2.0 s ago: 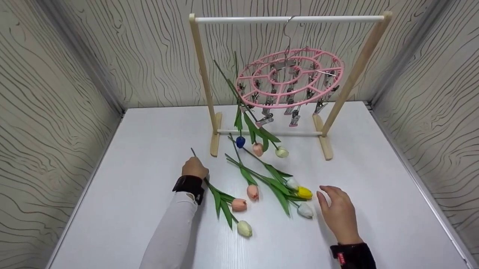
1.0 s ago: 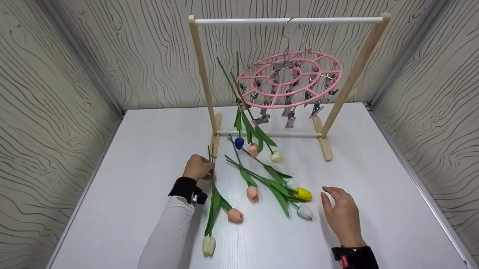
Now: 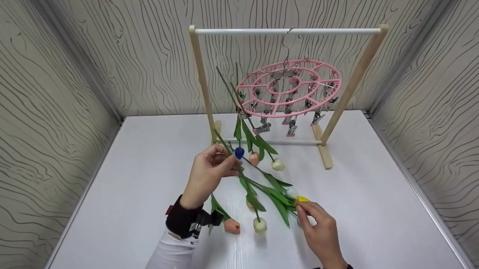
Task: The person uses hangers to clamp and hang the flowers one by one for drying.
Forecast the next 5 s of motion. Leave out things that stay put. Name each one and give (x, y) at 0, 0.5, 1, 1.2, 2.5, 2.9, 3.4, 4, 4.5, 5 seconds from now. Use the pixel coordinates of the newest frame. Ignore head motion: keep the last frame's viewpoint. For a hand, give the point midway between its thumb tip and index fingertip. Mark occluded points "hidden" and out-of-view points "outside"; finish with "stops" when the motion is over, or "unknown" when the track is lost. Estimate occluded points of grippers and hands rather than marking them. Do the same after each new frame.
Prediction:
cream tulip: (245, 185) (263, 176) (267, 176) (267, 175) (268, 165) (269, 160) (271, 146) (276, 140) (279, 138) (279, 138)
left hand: (240, 165) (256, 163) (262, 164) (267, 169) (269, 163) (268, 157) (271, 146) (274, 138) (276, 133) (276, 132)
right hand: (301, 211) (290, 209) (287, 213) (287, 212) (302, 129) (300, 132) (304, 130) (303, 126) (298, 128) (295, 130)

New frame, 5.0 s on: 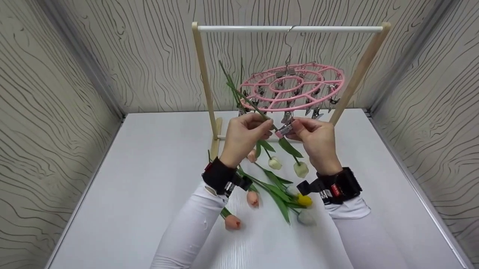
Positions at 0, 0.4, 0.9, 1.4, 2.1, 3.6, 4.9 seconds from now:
cream tulip: (280, 135) (275, 136) (272, 135) (267, 130) (277, 133) stops
peach tulip: (224, 211) (224, 211) (224, 211) (224, 211) (224, 211) (214, 200) (268, 178)
left hand: (278, 130) (275, 130) (270, 131) (266, 130) (256, 151) (218, 187) (275, 174)
right hand: (296, 128) (294, 132) (301, 155) (309, 167) (313, 177) (317, 199) (291, 201)

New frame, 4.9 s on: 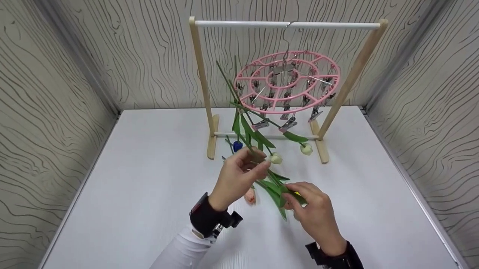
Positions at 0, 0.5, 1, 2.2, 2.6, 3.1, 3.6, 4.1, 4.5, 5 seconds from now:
peach tulip: (267, 174) (266, 170) (272, 171) (276, 154) (281, 141) (282, 137) (285, 135) stops
left hand: (273, 170) (269, 165) (271, 161) (267, 140) (274, 129) (278, 122) (278, 120) (278, 117) (276, 117) (259, 138)
right hand: (288, 197) (302, 184) (331, 117) (311, 127) (306, 130) (306, 133) (305, 132) (304, 130) stops

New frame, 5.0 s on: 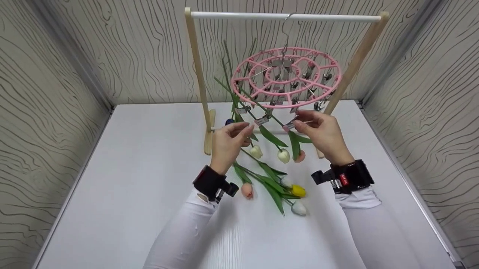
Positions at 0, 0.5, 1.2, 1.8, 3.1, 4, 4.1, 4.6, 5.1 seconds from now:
peach tulip: (287, 129) (289, 126) (305, 120) stops
left hand: (257, 133) (251, 148) (244, 152) (234, 177) (238, 187) (244, 177) (245, 177) (247, 172) (249, 170)
right hand: (300, 125) (302, 124) (316, 129) (279, 182) (277, 185) (271, 195) (272, 195) (296, 181) (333, 133)

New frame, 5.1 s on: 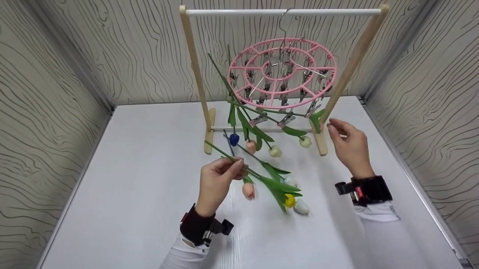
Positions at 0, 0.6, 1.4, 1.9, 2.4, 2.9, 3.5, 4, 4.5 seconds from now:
yellow tulip: (260, 178) (265, 172) (268, 163) (273, 149) (278, 135) (288, 129) (292, 122) (297, 120) (300, 118)
left hand: (249, 170) (253, 164) (257, 155) (260, 140) (267, 128) (276, 120) (279, 114) (283, 111) (286, 109)
right hand: (334, 130) (333, 86) (324, 101) (321, 107) (319, 110) (319, 107) (317, 106) stops

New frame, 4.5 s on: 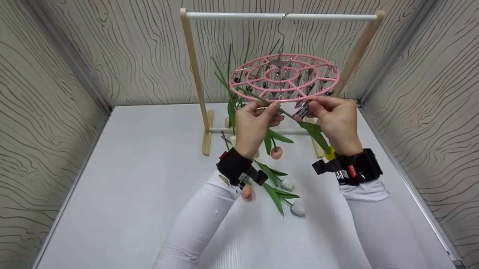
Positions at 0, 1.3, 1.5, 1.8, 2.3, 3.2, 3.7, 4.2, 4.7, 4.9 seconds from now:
pale blue-white tulip: (266, 186) (266, 186) (266, 186) (266, 186) (266, 186) (266, 186) (266, 186) (266, 188) (267, 192) (270, 195)
left hand: (284, 111) (265, 131) (260, 141) (253, 148) (246, 159) (237, 169) (234, 176) (235, 185) (240, 194) (241, 195)
right hand: (313, 108) (303, 118) (302, 120) (302, 120) (304, 121) (287, 182) (278, 197) (280, 203) (286, 205) (289, 209)

